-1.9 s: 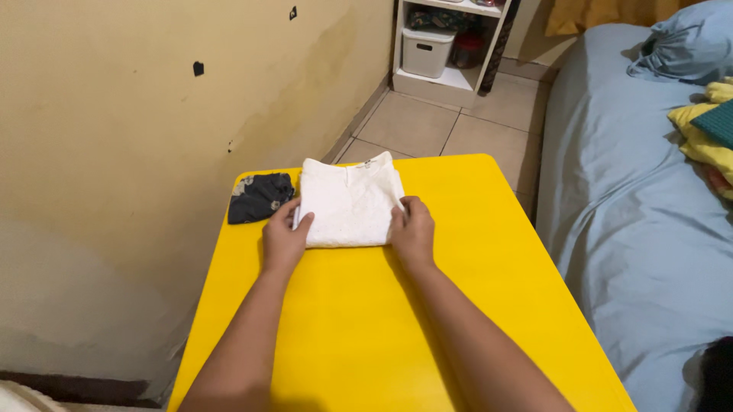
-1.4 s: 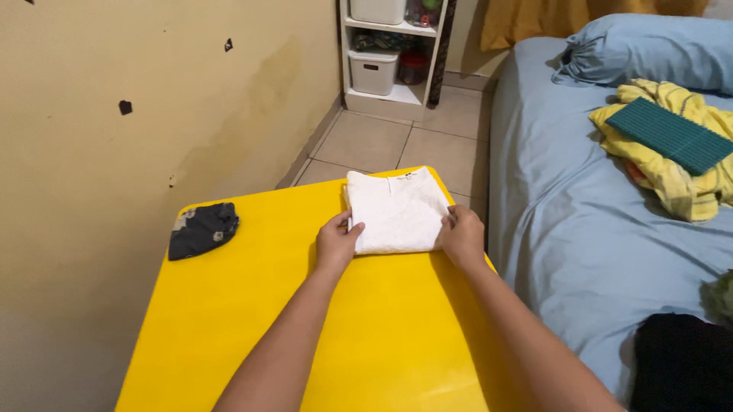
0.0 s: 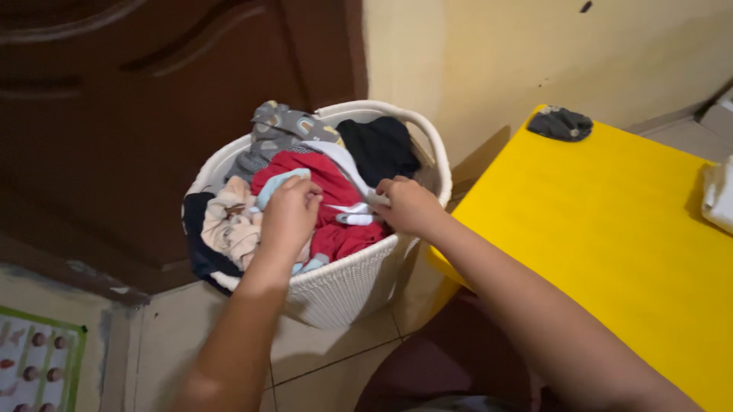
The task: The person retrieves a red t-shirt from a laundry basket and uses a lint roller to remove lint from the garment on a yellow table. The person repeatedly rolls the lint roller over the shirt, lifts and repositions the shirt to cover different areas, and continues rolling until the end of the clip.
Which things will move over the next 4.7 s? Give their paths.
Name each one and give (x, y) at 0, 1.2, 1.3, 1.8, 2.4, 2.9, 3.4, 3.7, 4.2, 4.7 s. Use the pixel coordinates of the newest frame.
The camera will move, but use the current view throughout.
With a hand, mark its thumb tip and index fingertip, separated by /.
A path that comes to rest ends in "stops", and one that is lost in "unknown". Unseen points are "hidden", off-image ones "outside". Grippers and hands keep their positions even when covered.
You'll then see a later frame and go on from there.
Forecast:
red t-shirt: (326, 200) (340, 201) (354, 194) (520, 177) (577, 282) (573, 240) (642, 266) (623, 271) (636, 265) (602, 259)
white lint roller: (364, 211) (405, 137) (420, 130) (671, 185) outside (637, 228) outside (639, 288) (611, 284) (629, 275)
left hand: (319, 196)/(318, 192) (330, 151)/(329, 139) (348, 138)/(352, 123) (704, 149)/outside (670, 262)/(694, 204) (555, 204)/(580, 189) (580, 282)/(573, 259) (595, 271)/(591, 259) (571, 249)/(569, 243) (555, 244)/(549, 228)
right hand: (378, 209)/(382, 196) (421, 170)/(424, 156) (441, 167)/(439, 161) (649, 217)/(656, 174) outside (633, 272)/(636, 255) outside (645, 313)/(654, 316) (621, 310)/(633, 308) (637, 298)/(643, 298)

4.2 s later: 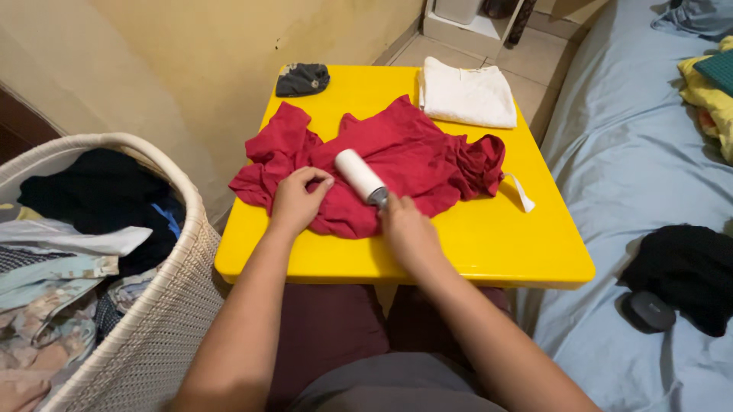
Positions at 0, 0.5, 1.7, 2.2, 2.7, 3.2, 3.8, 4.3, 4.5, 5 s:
red t-shirt: (378, 166) (363, 173) (363, 174) (359, 193) (341, 192) (340, 207) (352, 198) (358, 198) (367, 202) (331, 184)
white lint roller: (372, 191) (381, 176) (412, 183) (451, 133) (391, 186) (370, 160) (453, 111) (379, 155) (386, 173) (436, 142)
left hand: (331, 182)/(328, 177) (325, 182)/(314, 171) (331, 170)/(325, 181) (339, 170)/(317, 174) (376, 189)/(370, 199) (329, 190)/(334, 178) (253, 182)/(271, 168) (317, 184)/(302, 156) (334, 171)/(346, 169) (232, 120)/(252, 106)
right hand: (387, 207)/(396, 200) (393, 190)/(399, 187) (431, 205)/(439, 197) (440, 178)/(454, 168) (388, 213)/(386, 214) (368, 210)/(377, 174) (446, 156)/(458, 147) (387, 192)/(393, 172) (374, 206)/(384, 185) (437, 173)/(450, 168)

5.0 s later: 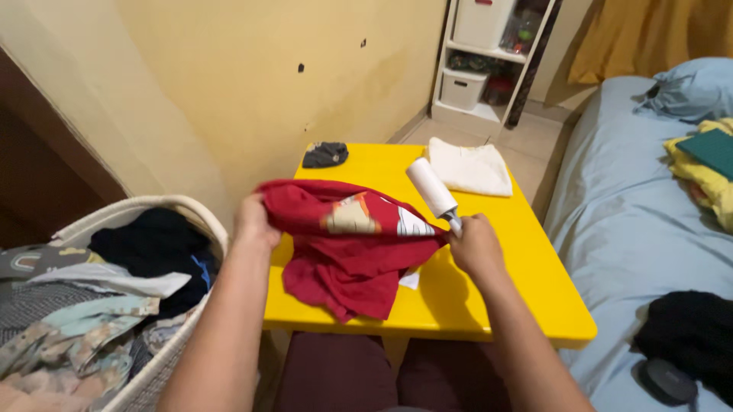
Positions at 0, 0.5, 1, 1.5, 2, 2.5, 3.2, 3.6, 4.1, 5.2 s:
red t-shirt: (349, 240) (359, 255) (367, 247) (366, 255) (372, 259) (372, 256) (359, 266) (351, 251) (347, 259) (341, 276)
white lint roller: (442, 205) (397, 224) (479, 195) (394, 230) (379, 260) (365, 277) (378, 237) (375, 201) (393, 211) (371, 256)
left hand: (269, 186)/(286, 175) (352, 236)/(343, 222) (289, 207)/(301, 207) (319, 212)/(337, 210) (343, 255)/(324, 237) (312, 260)/(313, 249) (320, 232)/(352, 229) (324, 240)/(329, 231) (303, 227)/(343, 221) (280, 248)/(324, 226)
right hand: (444, 232)/(455, 228) (400, 256)/(408, 238) (471, 233)/(469, 224) (388, 266)/(389, 250) (387, 279)/(395, 259) (378, 296)/(388, 272) (372, 269)/(366, 261) (363, 235)/(364, 223) (369, 248)/(367, 238) (365, 290)/(354, 279)

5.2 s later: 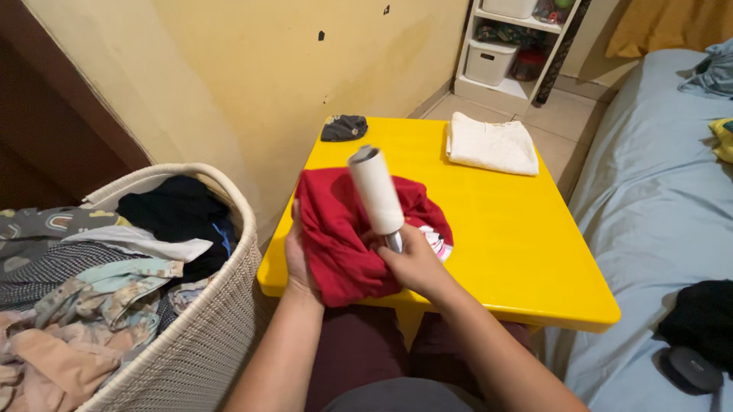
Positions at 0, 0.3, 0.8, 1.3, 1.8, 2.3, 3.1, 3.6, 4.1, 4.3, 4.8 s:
red t-shirt: (355, 235) (352, 234) (351, 231) (363, 239) (361, 239) (352, 185) (360, 215) (382, 222) (389, 229) stops
white lint roller: (386, 217) (387, 218) (444, 191) (445, 192) (417, 201) (481, 145) (396, 195) (423, 185) (446, 192) (432, 209) (425, 212)
left hand: (295, 202)/(340, 183) (280, 202)/(329, 175) (342, 234)/(337, 199) (341, 208)/(350, 197) (350, 200)/(376, 200) (305, 128)/(309, 115) (325, 202)/(322, 185) (362, 222)/(355, 219) (353, 219)/(351, 223) (359, 215)/(358, 230) (333, 198)/(333, 184)
right hand: (378, 250)/(368, 239) (370, 249)/(368, 234) (399, 205)/(415, 206) (402, 223)/(421, 217) (383, 230)/(393, 223) (440, 151)/(452, 164) (388, 227)/(399, 216) (413, 215)/(424, 207) (414, 213)/(421, 204) (410, 236)/(413, 228) (400, 224)/(404, 224)

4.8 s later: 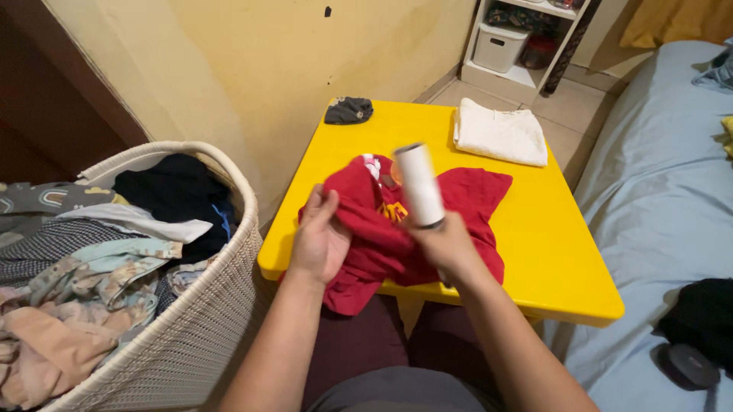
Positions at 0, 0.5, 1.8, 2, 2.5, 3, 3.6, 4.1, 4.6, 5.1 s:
red t-shirt: (389, 229) (384, 229) (406, 221) (399, 222) (401, 231) (373, 216) (384, 246) (374, 248) (371, 236) (354, 221)
white lint roller: (427, 213) (429, 222) (428, 188) (421, 203) (446, 195) (466, 184) (411, 198) (391, 203) (410, 189) (433, 161)
left hand: (331, 196)/(332, 182) (332, 214)/(305, 213) (352, 200)/(362, 192) (319, 192)/(331, 183) (347, 220)/(340, 193) (291, 173)/(298, 169) (365, 225)/(366, 227) (367, 181)/(370, 174) (353, 154)/(377, 160) (342, 166)/(358, 172)
right hand: (401, 225)/(405, 225) (401, 235)/(405, 236) (393, 201)/(397, 181) (398, 212)/(404, 210) (412, 205)/(419, 210) (435, 194)/(445, 192) (393, 225)/(408, 213) (361, 225)/(375, 220) (383, 207)/(387, 183) (402, 169)/(408, 179)

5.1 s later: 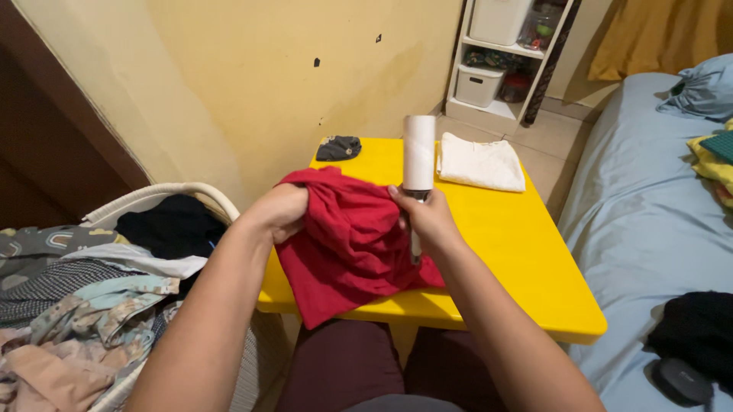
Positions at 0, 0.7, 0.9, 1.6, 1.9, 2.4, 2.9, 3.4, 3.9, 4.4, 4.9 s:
red t-shirt: (349, 238) (384, 229) (391, 227) (387, 221) (381, 226) stops
white lint roller: (418, 183) (464, 199) (466, 198) (441, 179) (413, 186) (341, 220) (340, 228) (332, 235) (322, 234) (310, 233) (315, 231)
white woven laundry basket: (126, 303) (126, 303) (126, 303) (126, 303) (126, 303) (118, 332) (92, 352) (78, 363) (91, 359) (74, 378) (73, 375)
left hand: (337, 191)/(351, 195) (351, 204)/(347, 201) (357, 203)/(350, 202) (359, 203)/(353, 198) (305, 207)/(294, 197) (288, 232)/(230, 221) (272, 272)/(218, 246) (263, 289)/(219, 266) (228, 273)/(225, 252) (229, 309)/(230, 260) (205, 258)/(191, 226)
right hand: (391, 191)/(397, 200) (444, 202)/(447, 205) (443, 201)/(446, 206) (424, 184)/(426, 186) (396, 199)/(402, 195) (331, 238)/(332, 222) (334, 247)/(337, 231) (329, 253)/(337, 239) (323, 251)/(334, 237) (311, 252)/(319, 238) (314, 251)/(320, 236)

